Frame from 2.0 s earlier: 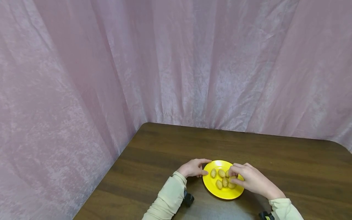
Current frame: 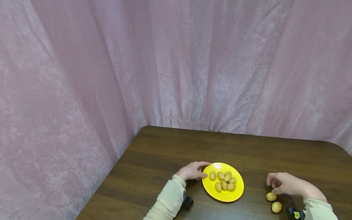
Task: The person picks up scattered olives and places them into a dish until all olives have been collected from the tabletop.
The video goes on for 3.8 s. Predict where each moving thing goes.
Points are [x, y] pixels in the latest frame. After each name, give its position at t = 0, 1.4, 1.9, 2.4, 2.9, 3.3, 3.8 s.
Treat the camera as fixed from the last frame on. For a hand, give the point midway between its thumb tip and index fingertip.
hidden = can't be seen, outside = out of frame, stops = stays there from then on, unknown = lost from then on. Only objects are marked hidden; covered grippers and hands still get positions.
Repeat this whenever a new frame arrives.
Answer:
oval yellow-green olive: [271, 197] [266, 189] [261, 183] [251, 181] [242, 182] [235, 184] [228, 192]
right hand: [268, 189] [261, 188] [254, 182] [245, 180] [235, 183] [230, 184] [222, 192]

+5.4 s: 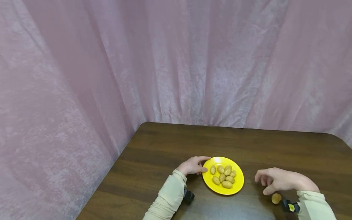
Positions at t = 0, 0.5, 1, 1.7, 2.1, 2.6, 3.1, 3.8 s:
long yellow-green olive: [276, 199] [276, 198] [268, 185] [257, 167] [250, 165] [246, 166] [234, 162] [224, 162]
right hand: [257, 186] [274, 196] unknown

